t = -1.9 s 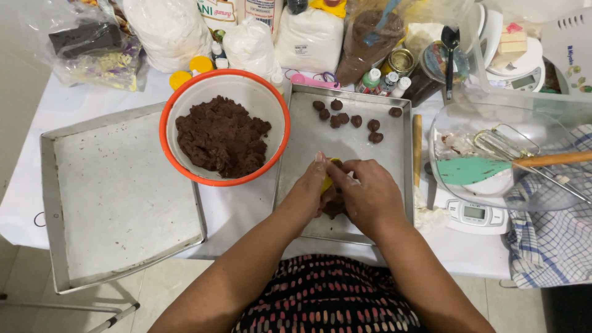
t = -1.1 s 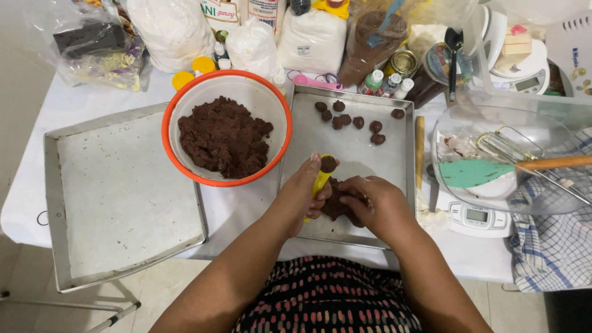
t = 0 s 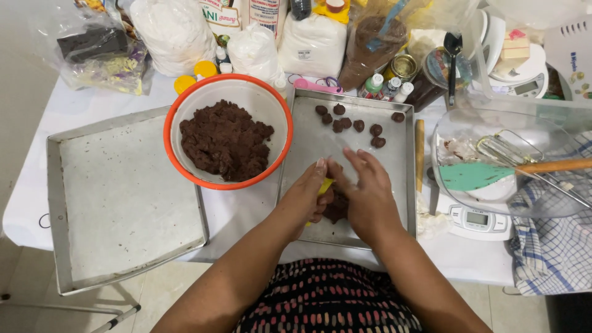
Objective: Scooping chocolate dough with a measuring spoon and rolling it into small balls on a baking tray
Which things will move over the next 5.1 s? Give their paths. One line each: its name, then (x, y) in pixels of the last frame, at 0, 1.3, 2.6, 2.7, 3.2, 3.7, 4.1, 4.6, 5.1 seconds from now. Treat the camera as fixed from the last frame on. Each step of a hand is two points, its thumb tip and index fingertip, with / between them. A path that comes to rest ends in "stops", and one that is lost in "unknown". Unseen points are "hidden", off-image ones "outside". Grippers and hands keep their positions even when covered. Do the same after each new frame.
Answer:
yellow measuring spoon: (325, 186) (315, 173) (309, 170) (311, 170) (311, 171) (319, 171) (328, 177) (328, 192) (326, 186)
chocolate dough ball: (330, 171) (371, 146) (359, 125) stops
chocolate dough ball: hidden hidden hidden hidden hidden hidden (357, 168) (346, 169) (334, 170)
left hand: (322, 161)/(337, 167) (310, 153)/(329, 166) (302, 154)/(321, 164) (304, 153)/(322, 163) (304, 154)/(323, 164) (313, 155)/(330, 166) (322, 161)/(331, 169) (328, 167)/(339, 178) (326, 166)/(336, 165)
right hand: (356, 183)/(333, 162) (379, 150)/(373, 140) (340, 173)/(339, 166) (342, 165)/(340, 159) (350, 167)/(345, 163) (358, 190)/(353, 188) (359, 181)/(354, 154) (339, 181)/(334, 174) (354, 178)/(346, 156)

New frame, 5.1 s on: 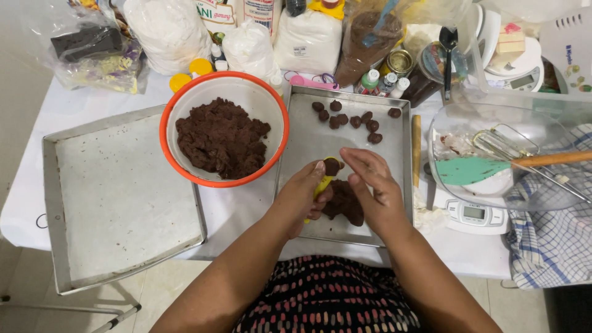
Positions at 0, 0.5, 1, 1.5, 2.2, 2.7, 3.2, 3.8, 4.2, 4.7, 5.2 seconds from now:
yellow measuring spoon: (324, 183) (324, 184) (328, 180) (319, 181) (324, 186) (324, 183) (330, 189) (332, 191) (331, 193) (324, 170) (319, 169)
chocolate dough ball: (331, 166) (331, 168) (331, 167) (326, 164) (337, 167) (331, 166) (341, 175) (348, 165) (352, 158) (356, 151) (346, 126)
left hand: (323, 163)/(334, 162) (320, 158)/(336, 170) (325, 165)/(338, 171) (311, 151)/(335, 164) (314, 152)/(345, 171) (322, 162)/(335, 164) (331, 169)/(342, 176) (331, 163)/(345, 187) (333, 161)/(346, 179) (320, 156)/(334, 166) (315, 152)/(329, 162)
right hand: (350, 175)/(343, 153) (341, 177)/(344, 153) (339, 167)/(343, 163) (352, 182)/(340, 175) (332, 174)/(336, 146) (349, 179)/(344, 148) (332, 185)/(334, 163) (350, 184)/(339, 174) (340, 183)/(339, 170) (368, 158)/(368, 136) (335, 200)/(332, 187)

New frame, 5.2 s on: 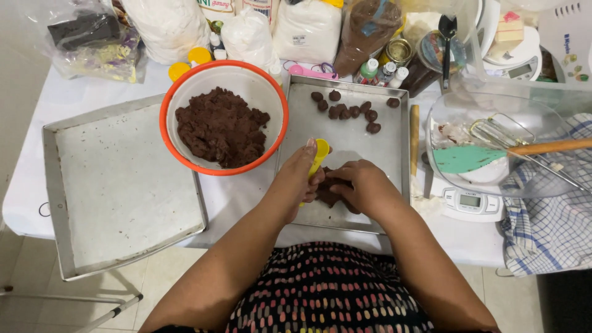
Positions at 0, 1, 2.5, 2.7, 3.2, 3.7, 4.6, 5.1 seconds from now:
yellow measuring spoon: (317, 157) (332, 180) (319, 171) (321, 171) (322, 172) (330, 185) (317, 163) (321, 161)
chocolate dough ball: hidden hidden (332, 154) (329, 155) (330, 156) (346, 141) (376, 114) (369, 112)
left hand: (313, 139)/(327, 150) (334, 160)/(341, 167) (318, 149)/(330, 151) (320, 146)/(333, 150) (319, 146)/(336, 160) (341, 156)/(351, 176) (310, 140)/(333, 163) (314, 139)/(336, 158)
right hand: (333, 189)/(330, 176) (345, 168)/(338, 163) (348, 177)/(322, 150) (357, 166)/(343, 138) (352, 167)/(336, 142) (331, 176)/(330, 163) (391, 133)/(398, 111) (339, 190)/(341, 177)

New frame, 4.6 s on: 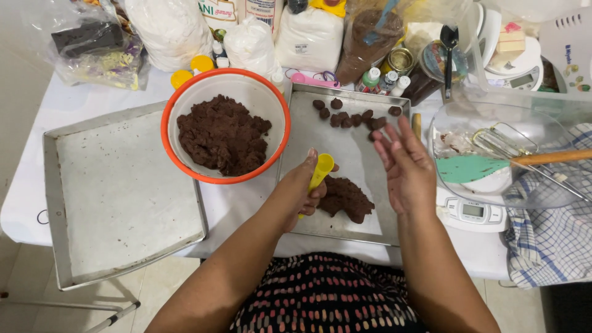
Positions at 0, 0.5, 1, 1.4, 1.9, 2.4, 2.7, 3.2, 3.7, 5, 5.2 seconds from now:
yellow measuring spoon: (320, 172) (324, 170) (325, 173) (332, 179) (326, 172) (326, 173) (325, 175) (336, 187) (328, 181) (325, 163) (322, 160)
chocolate dough ball: hidden hidden (362, 173) (341, 169) (336, 156) (334, 160) (334, 161) hidden hidden (389, 111) (389, 111)
left hand: (313, 149)/(336, 173) (318, 149)/(339, 167) (321, 151)/(335, 168) (335, 157)/(343, 170) (327, 149)/(337, 164) (326, 150)/(337, 163) (327, 150)/(337, 165) (342, 172)/(342, 171) (331, 161)/(339, 164) (320, 147)/(334, 160) (315, 145)/(333, 156)
right hand: (394, 143)/(402, 120) (341, 199)/(344, 185) (361, 172)/(359, 163) (344, 172)/(341, 153) (333, 179)/(329, 152) (351, 174)/(342, 146) (339, 178)/(333, 147) (337, 180)/(337, 168) (339, 178)/(334, 161) (360, 176)/(353, 163) (332, 211)/(327, 186)

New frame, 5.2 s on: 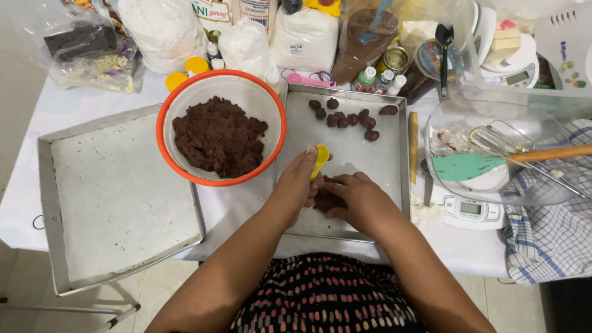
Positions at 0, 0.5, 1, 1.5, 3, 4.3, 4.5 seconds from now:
yellow measuring spoon: (318, 161) (320, 162) (331, 182) (331, 177) (320, 174) (332, 185) (322, 182)
chocolate dough ball: hidden (350, 175) (347, 173) hidden (324, 163) hidden hidden
left hand: (312, 146)/(330, 157) (314, 147)/(329, 159) (334, 160)/(338, 170) (333, 163)/(341, 169) (310, 145)/(331, 174) (331, 170)/(334, 173) (322, 153)/(335, 177)
right hand: (330, 212)/(324, 187) (344, 182)/(342, 171) (344, 179)/(338, 161) (339, 174)/(336, 166) (353, 177)/(325, 153) (334, 174)/(335, 159) (334, 177)/(326, 162)

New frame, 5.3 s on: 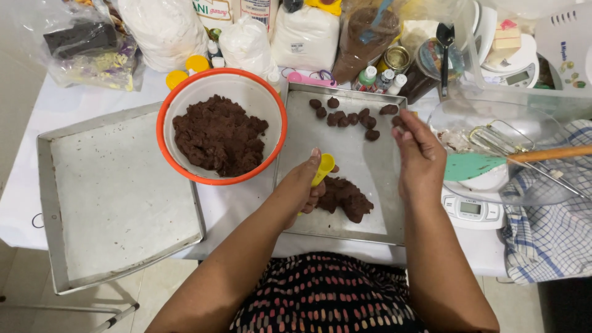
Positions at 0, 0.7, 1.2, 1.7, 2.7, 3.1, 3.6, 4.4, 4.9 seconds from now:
yellow measuring spoon: (323, 169) (326, 171) (326, 184) (322, 177) (323, 169) (324, 179) (325, 177) (314, 176) (309, 175)
chocolate dough ball: (400, 123) (385, 133) (385, 133) (385, 133) (385, 133) (385, 133) hidden hidden hidden
chocolate dough ball: hidden (356, 170) (330, 168) (330, 161) (326, 163) (329, 165) (328, 164) (320, 163) (314, 161)
left hand: (316, 148)/(334, 171) (321, 153)/(332, 171) (325, 164)/(337, 173) (324, 154)/(336, 165) (330, 163)/(335, 167) (328, 158)/(336, 167) (329, 160)/(337, 169) (317, 158)/(331, 171) (310, 156)/(322, 165)
right hand: (404, 131)/(403, 112) (351, 174)/(348, 161) (334, 169)/(330, 161) (351, 163)/(353, 154) (333, 171)/(331, 156) (365, 151)/(364, 147) (388, 142)/(373, 127) (381, 136)/(371, 118) (381, 111)/(375, 107)

